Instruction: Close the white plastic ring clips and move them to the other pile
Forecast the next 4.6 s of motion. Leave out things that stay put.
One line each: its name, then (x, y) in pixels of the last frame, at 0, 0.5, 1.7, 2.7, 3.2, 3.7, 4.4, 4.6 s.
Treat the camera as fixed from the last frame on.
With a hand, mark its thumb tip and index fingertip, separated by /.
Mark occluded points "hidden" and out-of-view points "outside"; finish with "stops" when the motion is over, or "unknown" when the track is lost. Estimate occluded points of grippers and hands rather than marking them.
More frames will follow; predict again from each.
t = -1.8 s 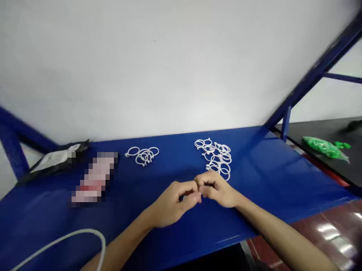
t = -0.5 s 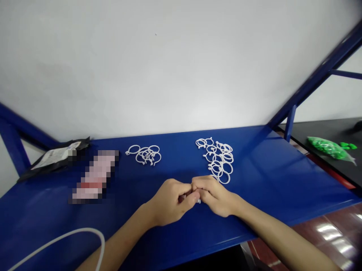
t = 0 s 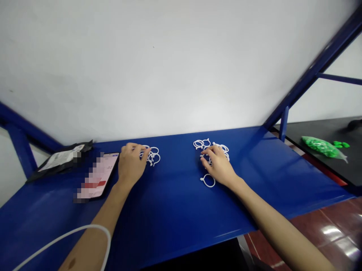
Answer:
white plastic ring clip: hidden (204, 156) (190, 193) hidden hidden hidden hidden hidden
white plastic ring clip: hidden hidden hidden (199, 153) (184, 173) (188, 185) hidden hidden
left hand: (149, 148)/(146, 150) (142, 148)/(140, 150) (193, 194)/(176, 205) (135, 153)/(136, 152) (183, 175)/(186, 168) (190, 184)/(182, 201) (136, 156)/(136, 156) (136, 162)/(138, 158)
right hand: (203, 157)/(201, 154) (203, 159)/(203, 159) (192, 198)/(196, 196) (199, 159)/(196, 154) (188, 175)/(186, 176) (187, 193)/(199, 196) (194, 156)/(193, 148) (197, 155)/(196, 153)

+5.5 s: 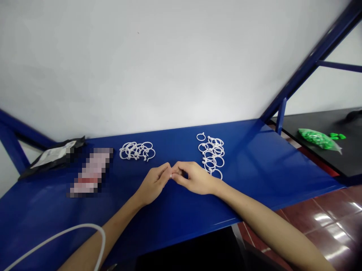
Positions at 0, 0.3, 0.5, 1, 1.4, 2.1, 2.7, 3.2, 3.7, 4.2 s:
white plastic ring clip: (171, 175) (179, 185) (171, 169) (131, 156) hidden hidden hidden hidden hidden hidden
white plastic ring clip: hidden hidden hidden hidden (194, 145) (173, 172) (165, 164) (138, 159) hidden hidden
white plastic ring clip: hidden hidden hidden hidden hidden hidden hidden hidden (194, 147) (178, 185)
left hand: (172, 167)/(165, 180) (178, 182)/(161, 192) (171, 171)/(165, 180) (138, 157)/(135, 157) (135, 160)/(133, 154) (178, 173)/(171, 178) (168, 169)/(165, 176) (143, 162)/(142, 161) (144, 159)/(142, 153) (183, 185)/(173, 193)
right hand: (172, 177)/(174, 179) (175, 195)/(181, 189) (176, 179)/(173, 171) (198, 149)/(201, 148) (194, 148)/(193, 149) (173, 175)/(177, 179) (180, 159)/(181, 156) (198, 149)/(199, 149) (193, 149)/(192, 151) (178, 178)/(184, 185)

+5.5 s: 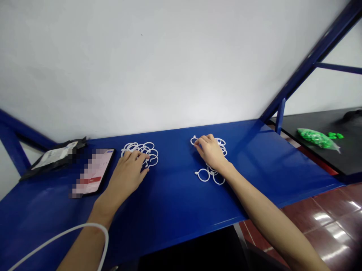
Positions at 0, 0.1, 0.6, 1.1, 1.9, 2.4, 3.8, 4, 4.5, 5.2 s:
white plastic ring clip: (195, 141) (188, 146) (178, 174) (176, 177) (146, 149) hidden hidden hidden hidden hidden
white plastic ring clip: hidden hidden hidden hidden hidden (213, 140) (176, 170) (177, 173) (172, 166) (141, 143)
left hand: (147, 167)/(149, 159) (155, 164)/(155, 156) (177, 176)/(172, 185) (176, 175)/(171, 188) (148, 155)/(154, 154) (147, 153)/(150, 151) (176, 170)/(175, 173) (179, 175)/(177, 182) (168, 164)/(165, 169) (144, 137)/(140, 143)
right hand: (196, 145)/(194, 146) (190, 150)/(188, 152) (181, 178)/(178, 177) (174, 183)/(178, 188) (194, 148)/(194, 144) (212, 138)/(213, 138) (178, 168)/(177, 172) (177, 175)/(182, 183) (186, 157)/(181, 165) (196, 144)/(196, 144)

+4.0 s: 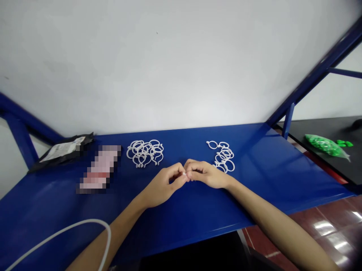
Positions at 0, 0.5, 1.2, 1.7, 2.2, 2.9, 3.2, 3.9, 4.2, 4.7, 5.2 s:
white plastic ring clip: (185, 174) (181, 166) (147, 141) hidden hidden hidden hidden hidden hidden hidden hidden
white plastic ring clip: (212, 145) (212, 145) (213, 144) (213, 144) (193, 162) (193, 172) (189, 163) (155, 141) hidden hidden hidden
white plastic ring clip: (213, 180) (213, 180) (213, 180) (213, 180) (213, 180) (213, 180) (213, 180) (206, 177) (204, 180) (192, 167) (190, 163)
left hand: (188, 176)/(184, 183) (177, 164)/(173, 169) (150, 136)/(146, 142) (157, 139)/(157, 142) (187, 165)/(188, 160) (191, 171)/(181, 185) (185, 163)/(182, 166) (157, 139)/(154, 140) (171, 151)/(170, 153) (189, 167)/(189, 172) (183, 163)/(180, 171)
right hand: (186, 175)/(189, 183) (195, 158)/(189, 166) (203, 145)/(202, 145) (211, 143)/(213, 143) (194, 164)/(195, 167) (192, 175)/(203, 184) (191, 162)/(190, 167) (200, 177)/(199, 176) (200, 177)/(200, 176) (190, 165)/(192, 168) (191, 158)/(192, 162)

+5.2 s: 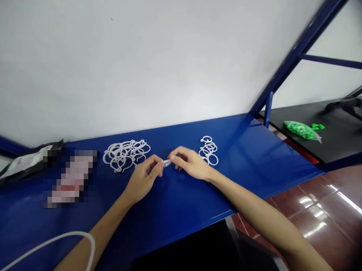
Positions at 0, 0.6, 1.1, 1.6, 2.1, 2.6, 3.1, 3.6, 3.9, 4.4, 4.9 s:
white plastic ring clip: (167, 162) (141, 158) hidden hidden hidden hidden hidden hidden hidden hidden hidden
white plastic ring clip: hidden (202, 142) (187, 143) (168, 179) (168, 208) (170, 208) (128, 173) hidden hidden hidden hidden
white plastic ring clip: (209, 175) (209, 175) (209, 175) (209, 175) (209, 175) (209, 175) (209, 175) (210, 175) (211, 174) (211, 173) (146, 178)
left hand: (163, 162)/(161, 170) (150, 158)/(147, 152) (163, 164)/(165, 156) (170, 185)/(173, 186) (176, 206)/(180, 205) (173, 211)/(172, 229) (137, 176)/(137, 175) (128, 174)/(125, 167) (126, 174)/(124, 168) (125, 174)/(124, 169) (147, 176)/(153, 169)
right hand: (170, 156)/(173, 160) (200, 142)/(200, 137) (188, 145)/(181, 143) (177, 182)/(172, 178) (170, 208)/(164, 198) (166, 205)/(181, 225) (199, 173)/(198, 166) (203, 175)/(205, 166) (205, 175)/(204, 167) (205, 174)/(206, 166) (148, 176)/(145, 179)

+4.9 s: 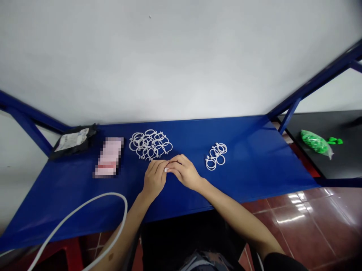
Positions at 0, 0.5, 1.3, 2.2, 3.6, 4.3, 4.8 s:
white plastic ring clip: (166, 169) (169, 169) (170, 166) (164, 153) stops
white plastic ring clip: hidden hidden hidden (211, 162) (205, 158) (174, 171) (169, 181)
left hand: (166, 167)/(171, 162) (168, 166)/(171, 162) (167, 163)/(171, 162) (160, 158)/(162, 155) (163, 162)/(164, 157) (172, 177)/(171, 180) (176, 178)/(170, 186)
right hand: (169, 169)/(165, 170) (169, 173)/(174, 180) (173, 168)/(172, 168) (177, 164)/(174, 163) (202, 161)/(201, 163) (174, 173)/(177, 177) (175, 176)/(180, 179)

